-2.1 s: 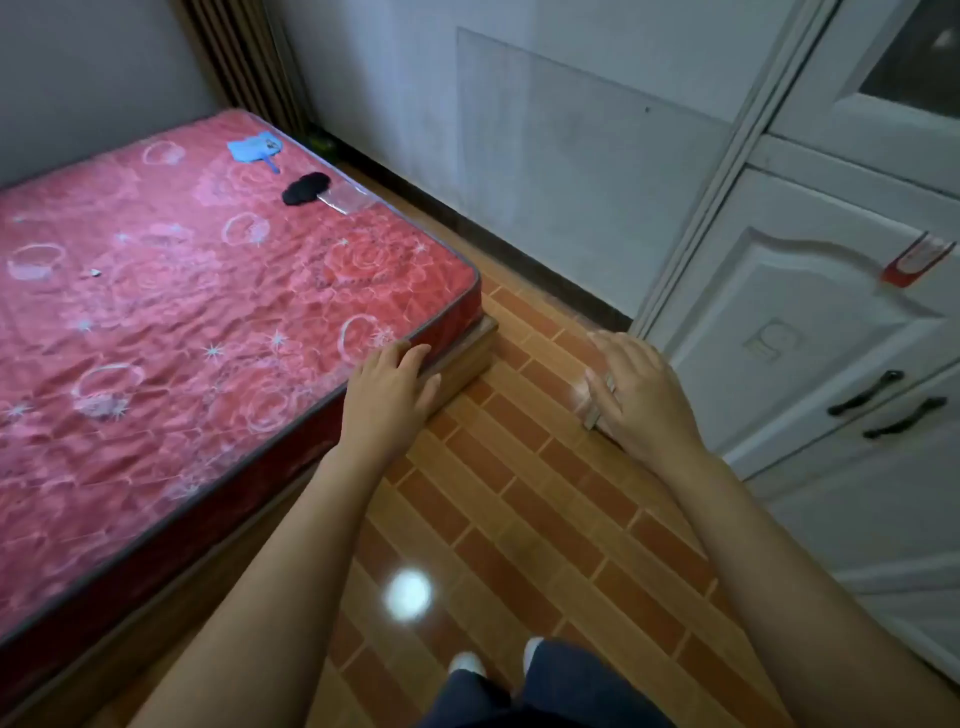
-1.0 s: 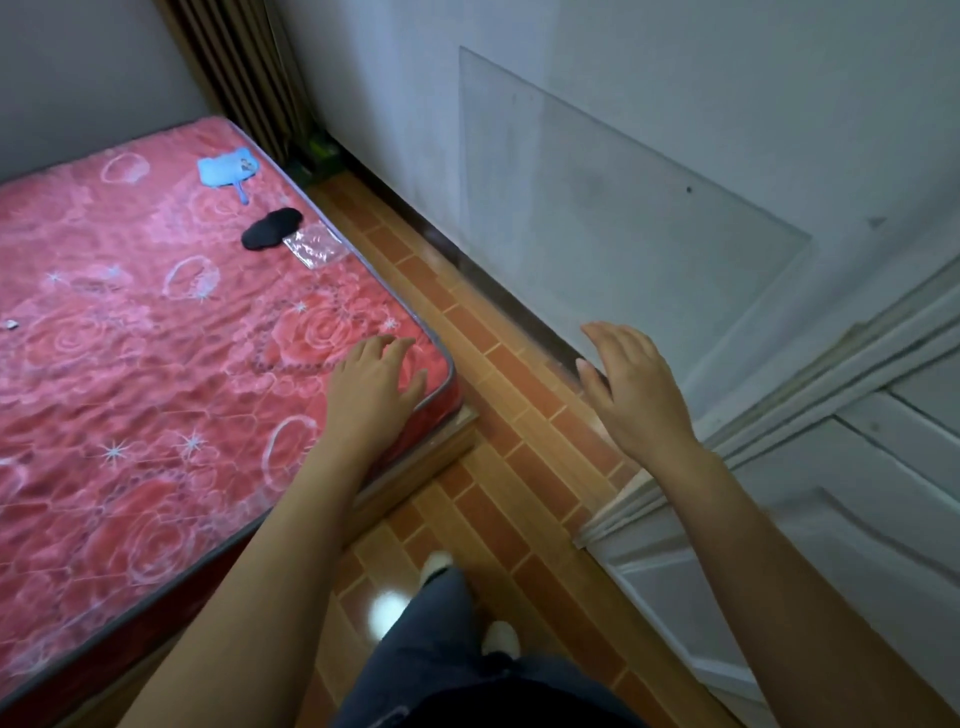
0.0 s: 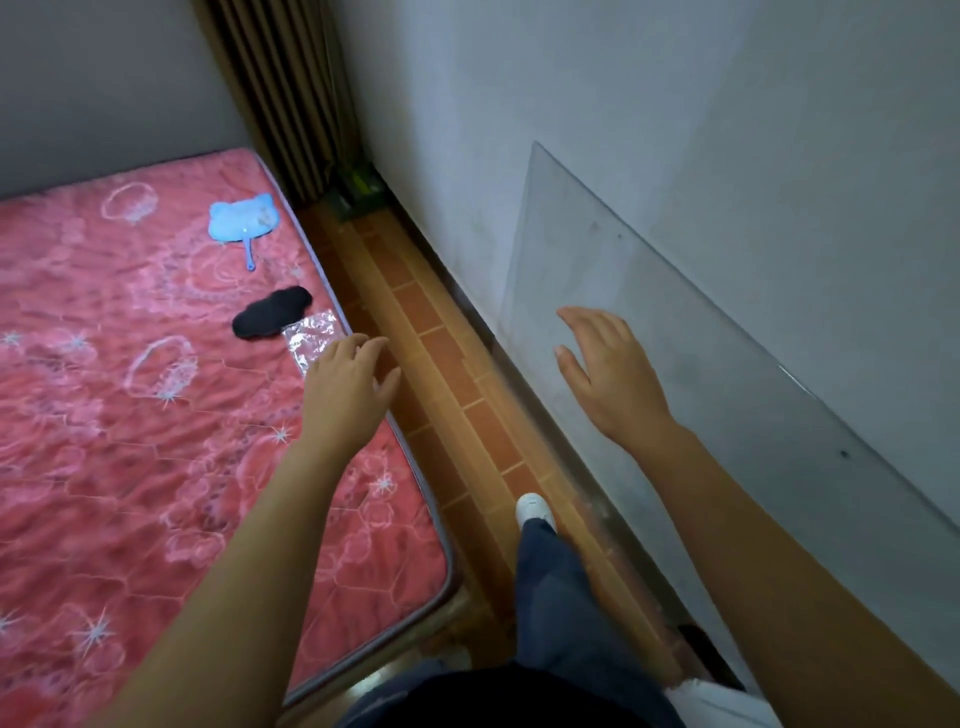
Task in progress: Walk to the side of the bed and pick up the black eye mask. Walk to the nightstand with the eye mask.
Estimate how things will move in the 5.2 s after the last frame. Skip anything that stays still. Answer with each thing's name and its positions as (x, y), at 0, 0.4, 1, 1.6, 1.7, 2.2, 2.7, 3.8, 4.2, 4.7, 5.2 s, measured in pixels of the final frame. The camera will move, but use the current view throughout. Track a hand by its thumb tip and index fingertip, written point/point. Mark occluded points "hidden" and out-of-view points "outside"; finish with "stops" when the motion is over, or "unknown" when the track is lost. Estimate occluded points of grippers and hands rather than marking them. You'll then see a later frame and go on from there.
black eye mask: (271, 312) (271, 312) (271, 312) (271, 312) (271, 312) (271, 312) (275, 313) (269, 294) (246, 240) (246, 151) (270, 168)
left hand: (394, 371)/(381, 344) (389, 276)/(367, 260) (331, 264)/(298, 254) (280, 288)/(254, 276) (282, 304)/(257, 293) (284, 366)/(257, 355) (290, 370)/(262, 362) (282, 368)/(263, 366) (248, 329)/(239, 334) (143, 168)/(183, 171) (192, 175)/(193, 180)
right hand: (562, 346)/(563, 313) (506, 206)/(496, 185) (407, 194)/(389, 175) (340, 225)/(324, 207) (336, 242)/(321, 227) (311, 309)/(302, 297) (293, 308)/(304, 290) (283, 292)/(282, 284) (263, 231)/(261, 223) (281, 130)/(264, 111) (309, 138)/(307, 120)

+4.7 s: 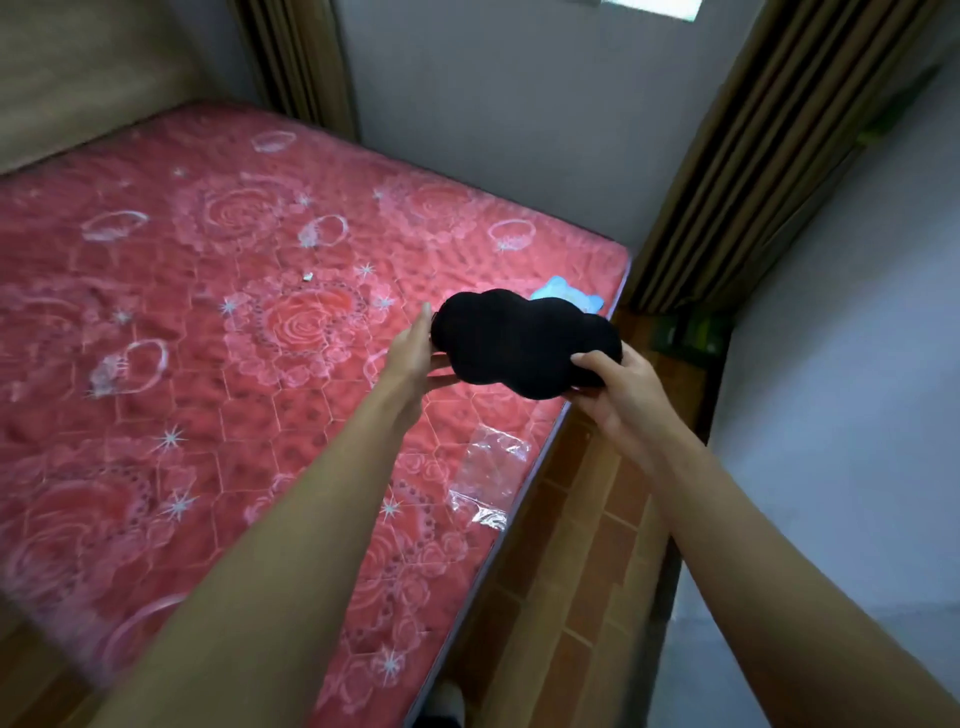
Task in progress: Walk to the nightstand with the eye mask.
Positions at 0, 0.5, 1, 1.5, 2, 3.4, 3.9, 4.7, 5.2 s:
black eye mask: (525, 342) (519, 384) (457, 409) (441, 414) (464, 405) (465, 430) (323, 462) (229, 525) outside
left hand: (428, 307)/(459, 323) (433, 356)/(434, 356) (399, 410)/(400, 399) (397, 413)/(388, 409) (381, 432)/(383, 426) (322, 495)/(331, 487) (190, 591)/(166, 619) (101, 661)/(122, 585) outside
right hand: (566, 356)/(567, 331) (579, 390)/(602, 365) (484, 408)/(488, 385) (437, 428)/(439, 403) (464, 411)/(460, 395) (469, 432)/(464, 427) (325, 472)/(324, 471) (252, 530)/(245, 524) outside

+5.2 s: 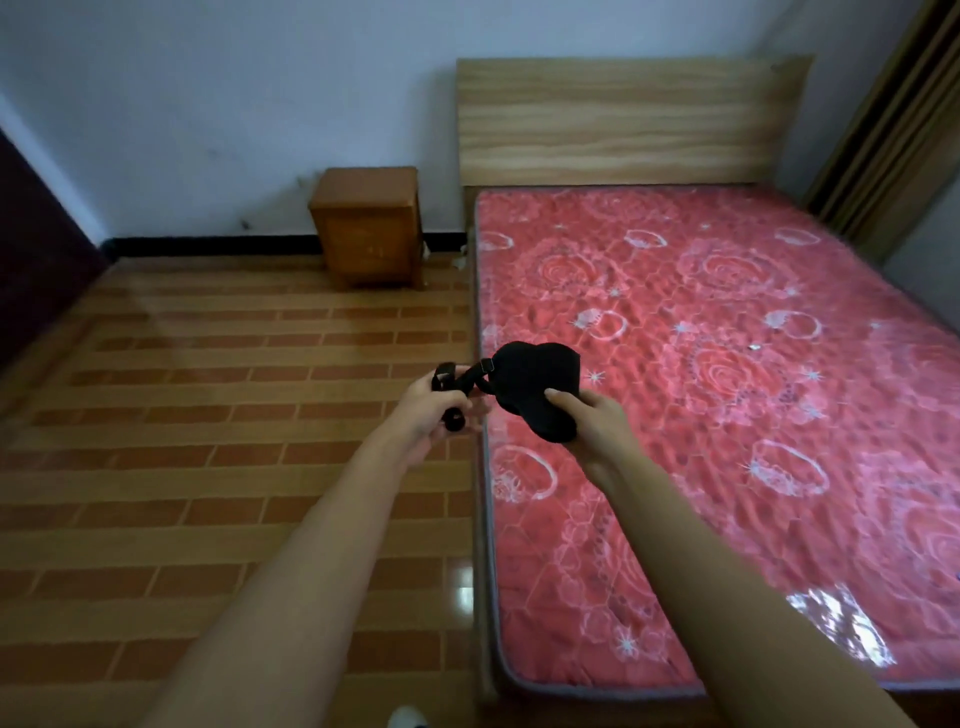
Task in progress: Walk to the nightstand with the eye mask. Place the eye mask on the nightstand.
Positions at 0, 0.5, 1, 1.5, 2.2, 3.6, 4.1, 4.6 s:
black eye mask: (534, 386) (383, 354) (349, 336) (358, 248) (343, 178) (355, 111) (364, 124) (384, 156)
left hand: (472, 408)/(478, 374) (332, 345)/(335, 347) (291, 334)/(301, 333) (309, 238)/(320, 241) (307, 172)/(315, 173) (333, 103)/(337, 106) (351, 119)/(350, 119) (374, 150)/(373, 151)
right hand: (545, 394)/(543, 393) (396, 352)/(404, 358) (371, 332)/(364, 336) (372, 247)/(367, 251) (354, 176)/(354, 184) (363, 112)/(363, 114) (372, 124)/(376, 127) (391, 158)/(397, 158)

